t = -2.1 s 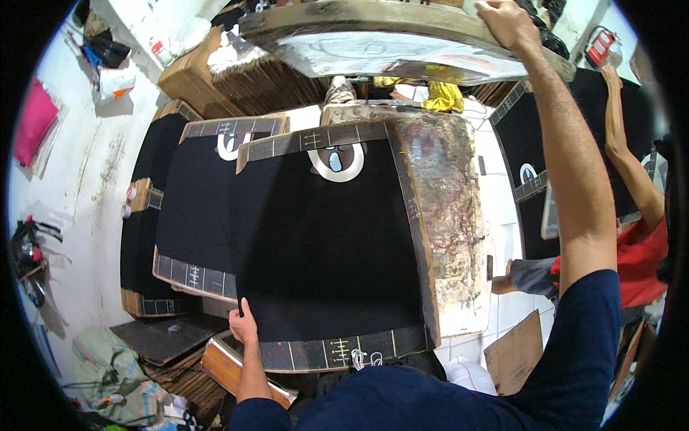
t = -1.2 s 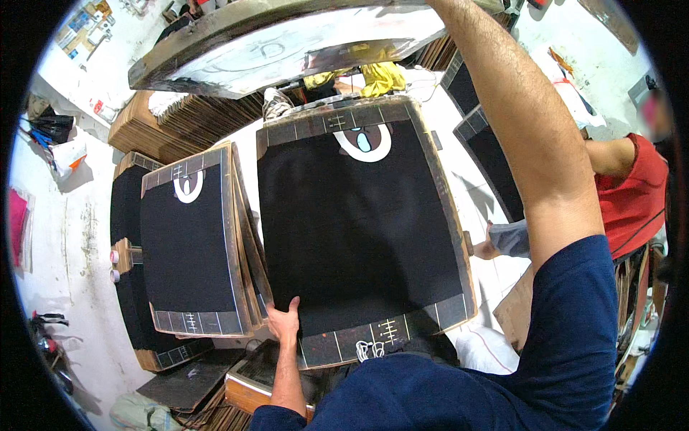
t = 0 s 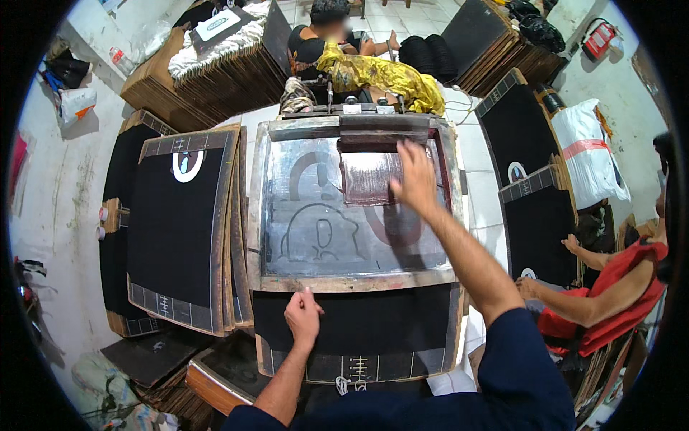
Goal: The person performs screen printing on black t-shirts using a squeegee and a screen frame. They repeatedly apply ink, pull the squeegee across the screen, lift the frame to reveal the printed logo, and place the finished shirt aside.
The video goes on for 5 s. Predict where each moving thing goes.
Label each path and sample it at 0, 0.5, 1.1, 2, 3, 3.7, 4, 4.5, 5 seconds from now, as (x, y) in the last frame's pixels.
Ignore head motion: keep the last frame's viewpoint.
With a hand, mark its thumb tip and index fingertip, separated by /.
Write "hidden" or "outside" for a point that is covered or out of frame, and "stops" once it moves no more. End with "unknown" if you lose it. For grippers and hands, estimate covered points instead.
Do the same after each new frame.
wooden screen printing frame: (353, 203) (352, 207) (352, 208) (353, 209) (362, 205) (342, 63) (332, 51) (361, 56) (357, 46)
dark squeegee: (382, 140) (379, 133) (387, 138) (388, 178) (385, 130) stops
left hand: (312, 288)/(314, 291) (324, 300)/(320, 282) (321, 300)/(319, 282) (317, 301)/(314, 282) (325, 295)/(318, 276) (233, 302)/(222, 290) (226, 324)/(214, 309) (210, 311)/(209, 289) (275, 285)/(268, 261)
right hand: (394, 179)/(400, 146) (388, 135)/(391, 121) (386, 146)/(391, 133) (395, 182)/(392, 168) (390, 265)/(397, 248) outside outside outside outside

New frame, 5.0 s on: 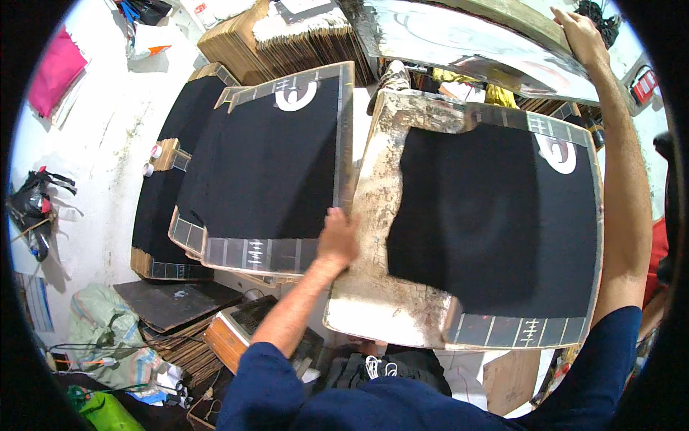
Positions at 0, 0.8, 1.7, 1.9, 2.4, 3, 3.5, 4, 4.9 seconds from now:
wooden screen printing frame: (474, 45) (475, 49) (470, 36) (489, 56) (442, 179) (431, 186) (432, 186) (434, 178) (436, 184)
dark squeegee: (479, 119) (479, 119) (479, 119) (479, 119) (479, 119) (469, 118) (476, 154) (484, 130) (480, 149)
black t-shirt on board: (271, 170) (392, 233) (430, 227) (439, 224) (430, 290) stops
left hand: (352, 239)/(352, 214) (305, 282)/(286, 284) (344, 273)/(315, 269) (359, 252)/(330, 241) (374, 227)/(386, 243) (401, 267)/(399, 246) (400, 264)/(399, 244) (399, 261)/(393, 243) (401, 263)/(400, 243)
right hand: (554, 9)/(561, 17) (553, 4)/(561, 13) outside/(552, 9) (550, 24)/(554, 48) (475, 187)/(486, 167) (473, 122)/(473, 114) (473, 157)/(470, 149) (477, 132)/(476, 128) (474, 154)/(476, 143)

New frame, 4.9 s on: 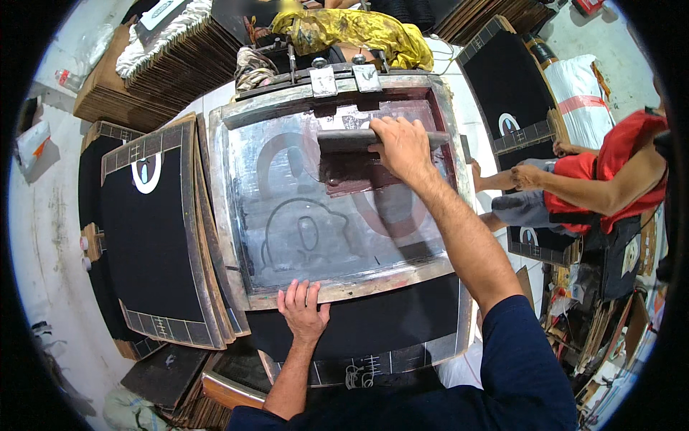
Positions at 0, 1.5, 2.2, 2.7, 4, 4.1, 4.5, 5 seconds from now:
wooden screen printing frame: (339, 192) (337, 193) (338, 192) (342, 190) (296, 93) (291, 16) outside outside
dark squeegee: (379, 142) (379, 170) (385, 182) (383, 147) hidden hidden hidden hidden
left hand: (327, 299)/(315, 284) (325, 299)/(314, 285) (323, 298)/(316, 281) (323, 304)/(314, 286) (159, 273)/(144, 259) (208, 283)/(193, 275) (226, 326)/(215, 309) (244, 299)/(237, 265)
right hand: (376, 145)/(375, 129) (385, 169)/(378, 156) (388, 179)/(381, 171) (385, 153)/(379, 134) outside unknown

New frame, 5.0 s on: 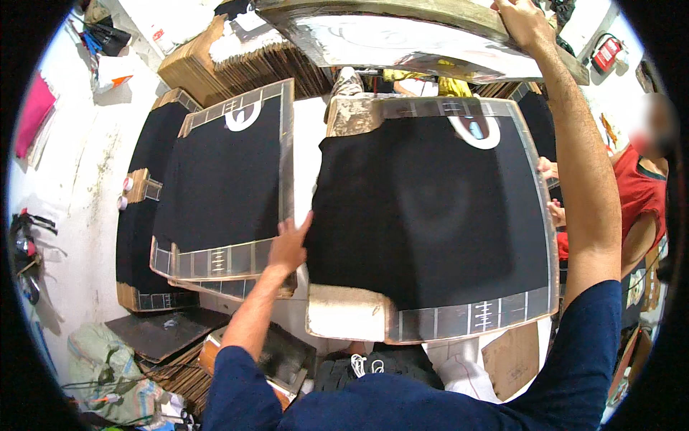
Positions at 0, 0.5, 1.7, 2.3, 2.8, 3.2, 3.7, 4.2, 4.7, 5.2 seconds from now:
wooden screen printing frame: (425, 41) (424, 42) (412, 37) (400, 42) (426, 20) (420, 16) (418, 15) (411, 29) (417, 32) (409, 35)
black t-shirt on board: (226, 183) (335, 239) (393, 230) (397, 228) (403, 216) (398, 215) (401, 207) stops
left hand: (300, 248)/(309, 211) (429, 324)/(435, 304) (320, 275)/(294, 268) (319, 273)/(291, 270) (388, 169)/(364, 143) (437, 134)/(421, 113) (437, 136)/(422, 116) (438, 137)/(423, 115) (436, 135)/(422, 111) (489, 234)/(488, 205)
right hand: outside outside outside outside outside outside outside outside outside outside/(502, 3)

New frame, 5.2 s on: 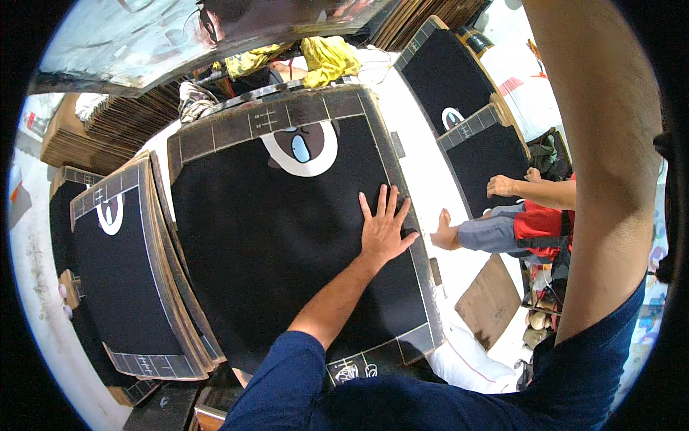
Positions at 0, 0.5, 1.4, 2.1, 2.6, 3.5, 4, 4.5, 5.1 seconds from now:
wooden screen printing frame: (194, 30) (179, 57) (234, 136) outside (234, 12) (298, 197) (235, 204) (283, 214) (287, 203)
black t-shirt on board: (296, 237) (298, 247) (309, 267) (300, 233) (344, 337) stops
left hand: (417, 234)/(407, 199) (420, 273)/(416, 240) (265, 196)/(235, 179) (319, 130)/(287, 109) (239, 120)/(239, 110) (338, 306)/(311, 294) (317, 315)/(296, 310) (338, 314)/(315, 305) (337, 298)/(325, 286)

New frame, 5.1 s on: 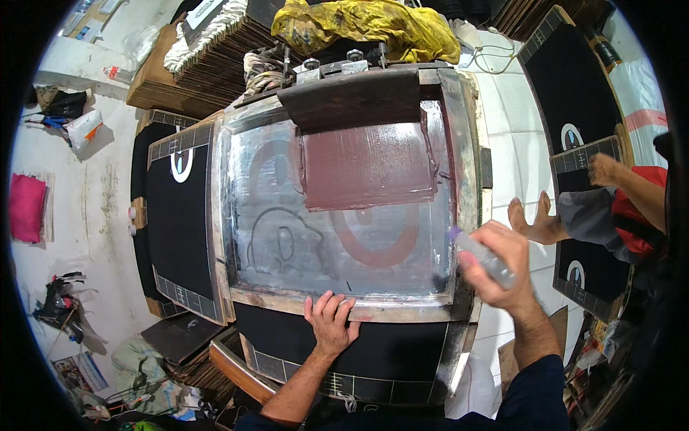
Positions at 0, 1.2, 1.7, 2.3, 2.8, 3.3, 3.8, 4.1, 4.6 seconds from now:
wooden screen printing frame: (344, 199) (341, 206) (347, 211) (332, 201) (329, 200) (338, 201) (337, 200) (332, 203) (333, 207)
dark squeegee: (350, 99) (350, 99) (350, 99) (343, 99) (377, 175) (369, 110) (367, 121) (367, 152) (365, 133)
small clear bottle: (482, 256) (445, 274) hidden hidden hidden hidden hidden hidden hidden
left hand: (360, 315)/(351, 300) (336, 330)/(311, 304) (337, 323)/(324, 306) (306, 305)/(301, 287) (307, 302)/(307, 288) (304, 306)/(306, 292) stops
right hand: (457, 263)/(466, 247) (442, 291)/(439, 277) (419, 277)/(419, 271) (355, 109)/(346, 73) (377, 183)/(377, 160) (367, 124)/(369, 104) (369, 127)/(366, 115) (373, 149)/(365, 139) (371, 132)/(361, 117)

